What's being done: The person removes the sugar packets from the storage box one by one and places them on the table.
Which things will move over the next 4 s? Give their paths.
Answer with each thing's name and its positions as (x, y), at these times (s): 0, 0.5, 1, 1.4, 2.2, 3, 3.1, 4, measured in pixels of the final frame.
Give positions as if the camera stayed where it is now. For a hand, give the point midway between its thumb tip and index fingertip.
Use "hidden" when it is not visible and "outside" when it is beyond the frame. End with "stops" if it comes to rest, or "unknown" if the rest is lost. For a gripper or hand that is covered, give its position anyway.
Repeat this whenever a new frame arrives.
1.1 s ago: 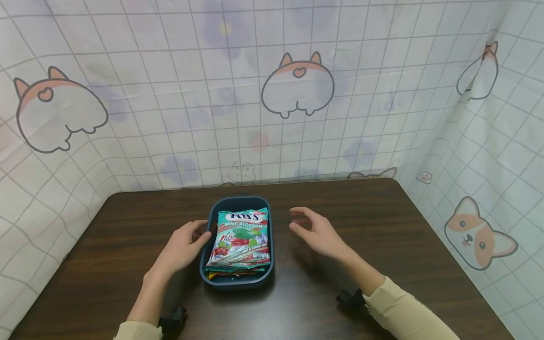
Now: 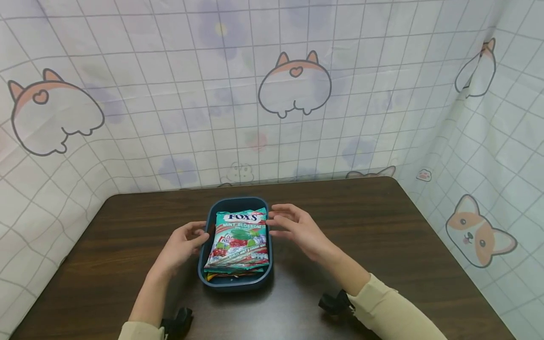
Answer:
right hand: (272, 211) (261, 217) (253, 218) (244, 220) (247, 220) (248, 216) (247, 215) (237, 220)

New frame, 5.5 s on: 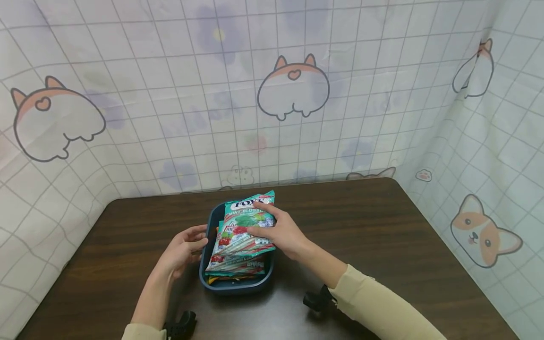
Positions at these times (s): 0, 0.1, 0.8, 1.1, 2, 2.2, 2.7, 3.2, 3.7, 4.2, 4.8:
green Fox's mint candy packet: (246, 226) (250, 224) (278, 221) (286, 220) (302, 222) (301, 223) (295, 225) stops
right hand: (252, 214) (255, 212) (283, 207) (292, 206) (305, 209) (302, 209) (297, 213) (303, 204) (286, 206) (268, 214) (248, 220)

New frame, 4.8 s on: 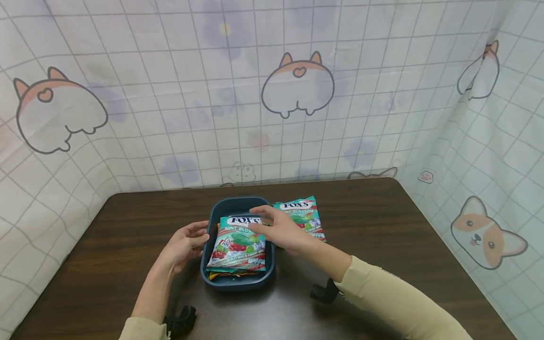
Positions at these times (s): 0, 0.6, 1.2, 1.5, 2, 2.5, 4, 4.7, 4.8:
right hand: (250, 217) (237, 225) (239, 223) (242, 219) (246, 216) (248, 215) (238, 222) stops

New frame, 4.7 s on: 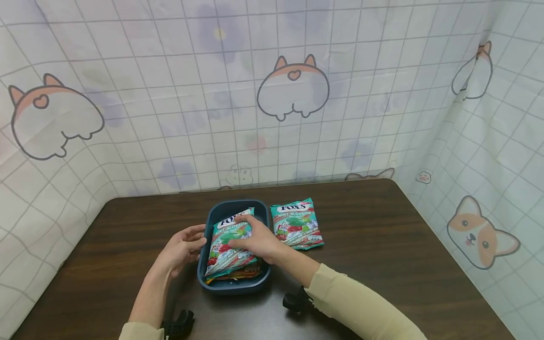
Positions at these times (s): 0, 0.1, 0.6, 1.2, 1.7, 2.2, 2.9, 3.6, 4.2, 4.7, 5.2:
green Fox's mint candy packet: (232, 243) (231, 243) (231, 243) (231, 242) (235, 241) (250, 237) (278, 227) (291, 226) (310, 223) (323, 220) (335, 218)
right hand: (233, 228) (233, 228) (231, 228) (231, 227) (236, 226) (251, 221) (278, 213) (291, 212) (310, 209) (322, 205) (333, 203)

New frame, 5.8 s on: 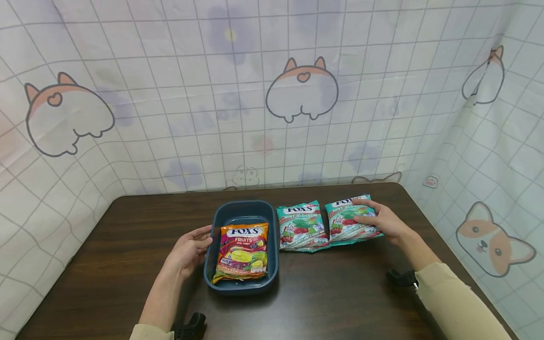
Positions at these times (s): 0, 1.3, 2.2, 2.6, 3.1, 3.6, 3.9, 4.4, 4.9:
right hand: (350, 206) (344, 205) (338, 194) (318, 197) (291, 208) (272, 216) (262, 221) (252, 227) (244, 232)

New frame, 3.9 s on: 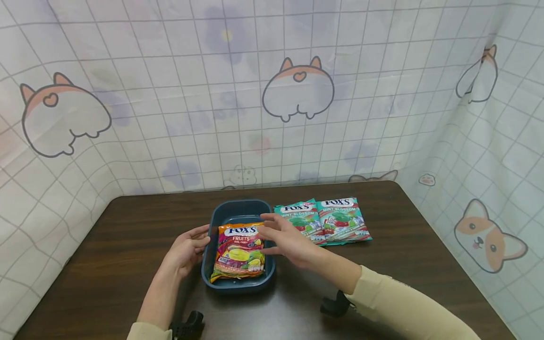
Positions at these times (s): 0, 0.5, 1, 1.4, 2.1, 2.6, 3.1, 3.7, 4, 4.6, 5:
right hand: (259, 219) (249, 225) (242, 230) (241, 231) (244, 230) (248, 229) (247, 228) (242, 231) (238, 233) (233, 234) (232, 235)

